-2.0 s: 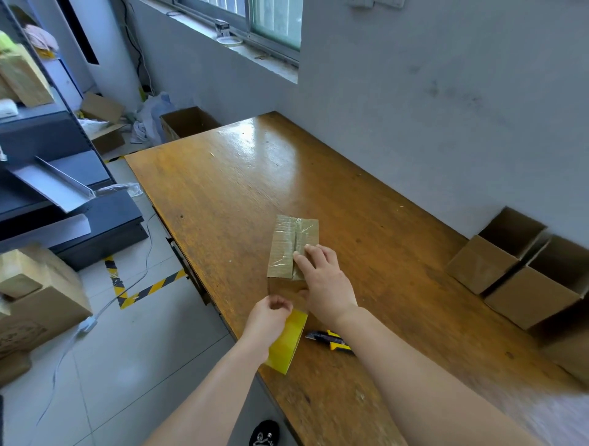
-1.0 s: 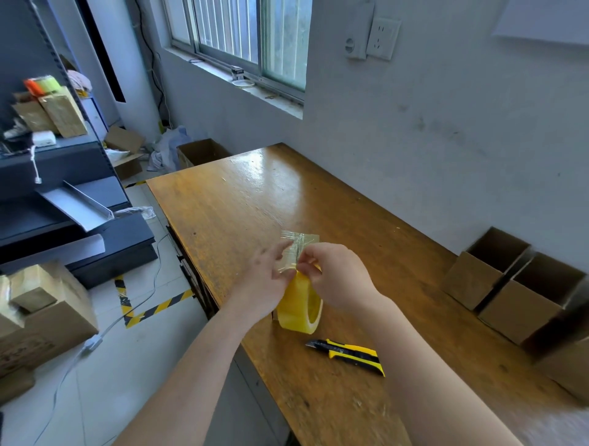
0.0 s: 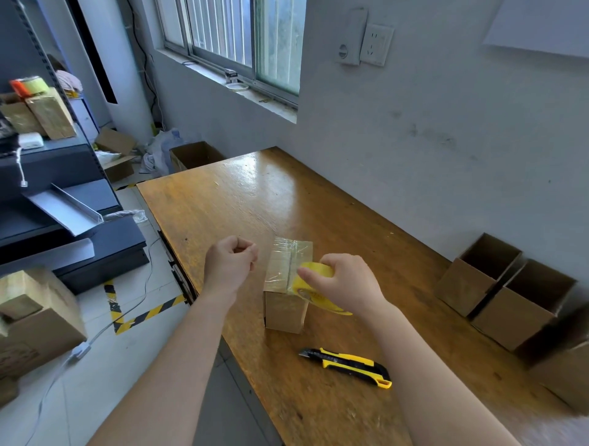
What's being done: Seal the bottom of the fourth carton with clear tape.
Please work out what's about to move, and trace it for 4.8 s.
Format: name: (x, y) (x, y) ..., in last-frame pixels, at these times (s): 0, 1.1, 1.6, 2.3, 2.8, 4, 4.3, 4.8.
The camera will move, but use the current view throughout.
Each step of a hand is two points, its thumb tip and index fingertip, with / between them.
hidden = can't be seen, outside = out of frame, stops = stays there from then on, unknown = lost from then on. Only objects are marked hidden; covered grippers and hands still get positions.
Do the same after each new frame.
small brown cardboard carton: (287, 284) (287, 284) (287, 284) (287, 276) (293, 274) (302, 262) (305, 260) (307, 256)
yellowish roll of clear tape: (322, 288) (332, 288) (334, 294) (332, 300) (325, 310) (311, 319) (306, 322) (303, 317)
left hand: (252, 247)/(256, 252) (255, 279)/(255, 283) (260, 286)/(262, 290) (258, 266)/(258, 262) (266, 267)/(269, 262) (297, 271)/(267, 246) (296, 269)/(271, 243) (293, 287)/(276, 240)
right hand: (295, 264)/(316, 279) (303, 262)/(327, 268) (306, 269)/(327, 277) (306, 274)/(328, 282) (317, 281)/(321, 294) (307, 300)/(308, 309) (292, 301)/(297, 306) (288, 304)/(291, 300)

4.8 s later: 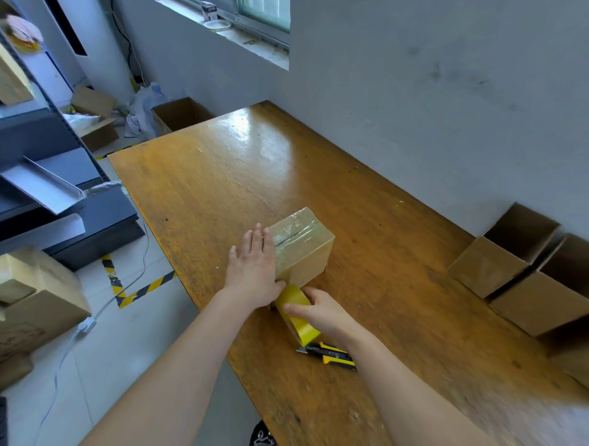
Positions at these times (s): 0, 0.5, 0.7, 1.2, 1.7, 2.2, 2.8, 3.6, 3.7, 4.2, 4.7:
small brown cardboard carton: (298, 251) (296, 247) (298, 249) (298, 249) (298, 249) (298, 249) (298, 249) (302, 239) stops
yellowish roll of clear tape: (298, 315) (292, 311) (290, 310) (284, 308) (281, 303) (278, 306) (276, 306) (274, 299) (274, 299) (270, 308) (260, 304)
yellow and black utility knife: (336, 357) (336, 357) (336, 357) (332, 355) (333, 298) (325, 270) (338, 292) (338, 346) stops
left hand: (286, 278)/(263, 224) (287, 267)/(261, 219) (264, 272)/(255, 270) (282, 285)/(272, 279) (281, 280)/(271, 274) (281, 276)/(269, 269) (285, 273)/(274, 269) (269, 265)/(273, 265) (268, 262)/(273, 265) (266, 275)/(270, 278) (257, 274)/(260, 275)
right hand: (280, 302)/(284, 295) (278, 306)/(280, 297) (277, 306)/(279, 295) (320, 356)/(333, 340) (325, 297)/(332, 296) (315, 283)/(307, 272) (319, 279)/(312, 282) (279, 266)/(288, 235) (281, 268)/(290, 237) (273, 266)/(288, 236) (277, 258)/(288, 214)

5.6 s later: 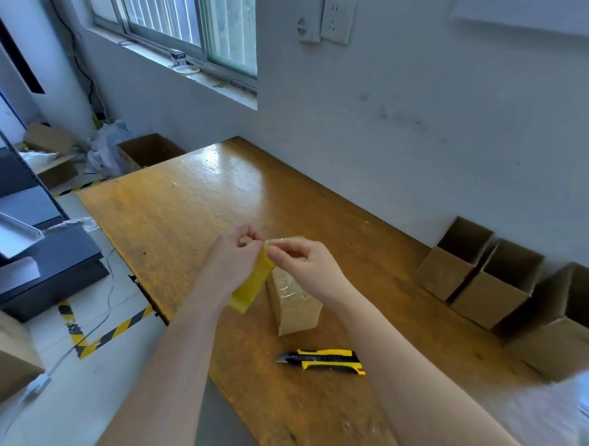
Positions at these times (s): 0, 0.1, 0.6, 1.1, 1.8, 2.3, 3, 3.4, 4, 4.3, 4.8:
yellowish roll of clear tape: (252, 279) (259, 276) (273, 279) (284, 278) (300, 261) (336, 265) (327, 269) (327, 268) (327, 268) (327, 269) (343, 268)
left hand: (257, 243)/(263, 244) (263, 238)/(269, 243) (270, 238)/(280, 243) (280, 234)/(294, 224) (273, 222)/(273, 231) (255, 241)/(258, 250) (266, 297)/(270, 299) (271, 301)/(276, 303) (260, 283)/(258, 275) (272, 277)/(277, 279) (275, 269)/(281, 269)
right hand: (268, 248)/(266, 247) (276, 245)/(274, 248) (284, 243)/(283, 242) (291, 232)/(292, 235) (279, 268)/(291, 274) (316, 240)/(346, 259) (293, 254)/(320, 250) (293, 254)/(319, 250) (293, 256)/(319, 251) (293, 248)/(320, 251) (314, 240)/(338, 255)

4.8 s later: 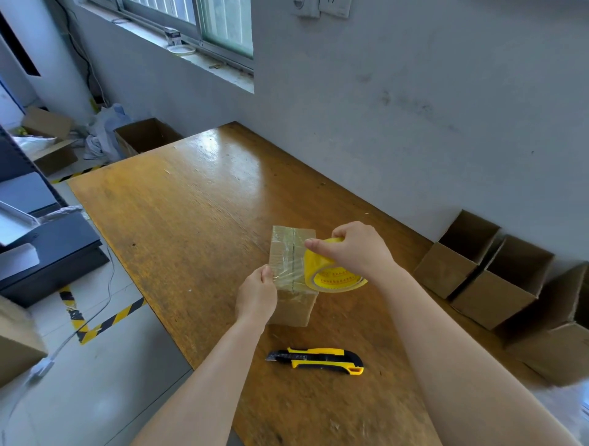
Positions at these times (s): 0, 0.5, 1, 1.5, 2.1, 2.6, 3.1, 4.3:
small brown cardboard carton: (293, 276) (295, 274) (295, 274) (297, 262) (298, 257) (299, 250) (304, 243) (296, 237)
yellowish roll of clear tape: (334, 267) (356, 287) (341, 298) (321, 312) (301, 319) (295, 316) (285, 300) (283, 292)
yellow and black utility knife: (317, 360) (317, 360) (317, 360) (317, 360) (317, 360) (317, 360) (317, 360) (304, 359)
left hand: (264, 265)/(271, 264) (266, 264)/(268, 260) (266, 265)/(267, 260) (277, 250)/(254, 242) (277, 251)/(260, 231) (289, 275)/(263, 224) (289, 266)/(275, 213) (274, 274)/(273, 266)
right hand: (303, 236)/(329, 252) (327, 259)/(351, 272) (324, 270)/(342, 287) (320, 271)/(325, 300) (292, 283)/(298, 292) (284, 278)/(293, 285) (278, 290)/(282, 283) (303, 372)/(306, 349)

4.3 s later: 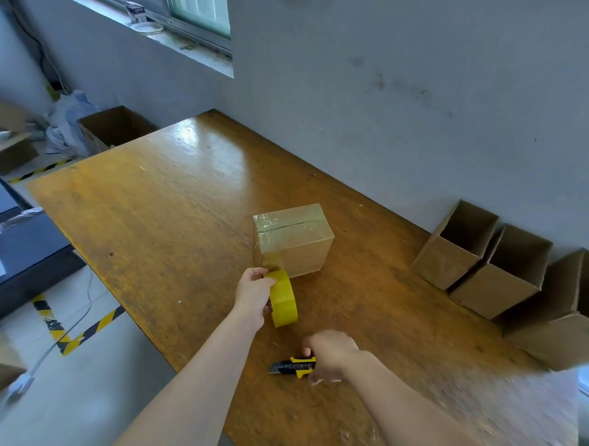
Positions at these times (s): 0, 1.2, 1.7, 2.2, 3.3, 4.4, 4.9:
yellowish roll of clear tape: (282, 298) (271, 303) (267, 301) (265, 299) (262, 305) (263, 298) (268, 326)
yellow and black utility knife: (308, 367) (325, 269) (313, 324) (325, 335) stops
left hand: (271, 280)/(269, 271) (273, 271)/(268, 270) (269, 272)/(267, 271) (268, 271)/(265, 269) (268, 275)/(264, 275) (264, 292)/(255, 271) (266, 356)/(263, 342)
right hand: (309, 382)/(309, 355) (304, 260)/(303, 261) (298, 313)/(307, 296) (278, 266)/(277, 233) (269, 261)/(279, 235) (267, 264)/(279, 235) (268, 270)/(278, 239)

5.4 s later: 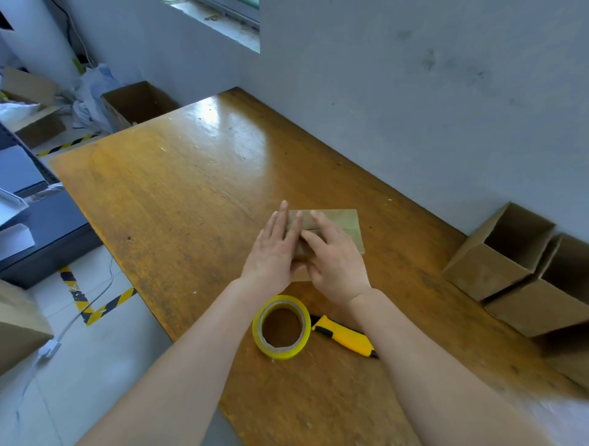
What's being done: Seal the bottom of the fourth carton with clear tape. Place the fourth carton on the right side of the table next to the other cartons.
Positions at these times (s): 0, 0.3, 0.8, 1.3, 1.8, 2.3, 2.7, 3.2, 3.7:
small brown cardboard carton: (319, 243) (321, 242) (320, 243) (319, 240) (326, 235) (336, 243) (350, 262) (377, 239) (413, 222)
left hand: (301, 259)/(295, 206) (302, 258)/(297, 209) (295, 259)/(279, 206) (297, 223)/(271, 208) (280, 214)/(286, 224) (324, 282)/(304, 223) (329, 256)/(319, 251) (353, 232)/(354, 227) (402, 220)/(408, 200)
right hand: (308, 264)/(303, 230) (322, 260)/(354, 212) (322, 252)/(359, 227) (332, 228)/(361, 219) (339, 233)/(368, 215) (366, 245)/(381, 245) (377, 254)/(379, 259) (392, 251)/(399, 245) (433, 228)/(445, 233)

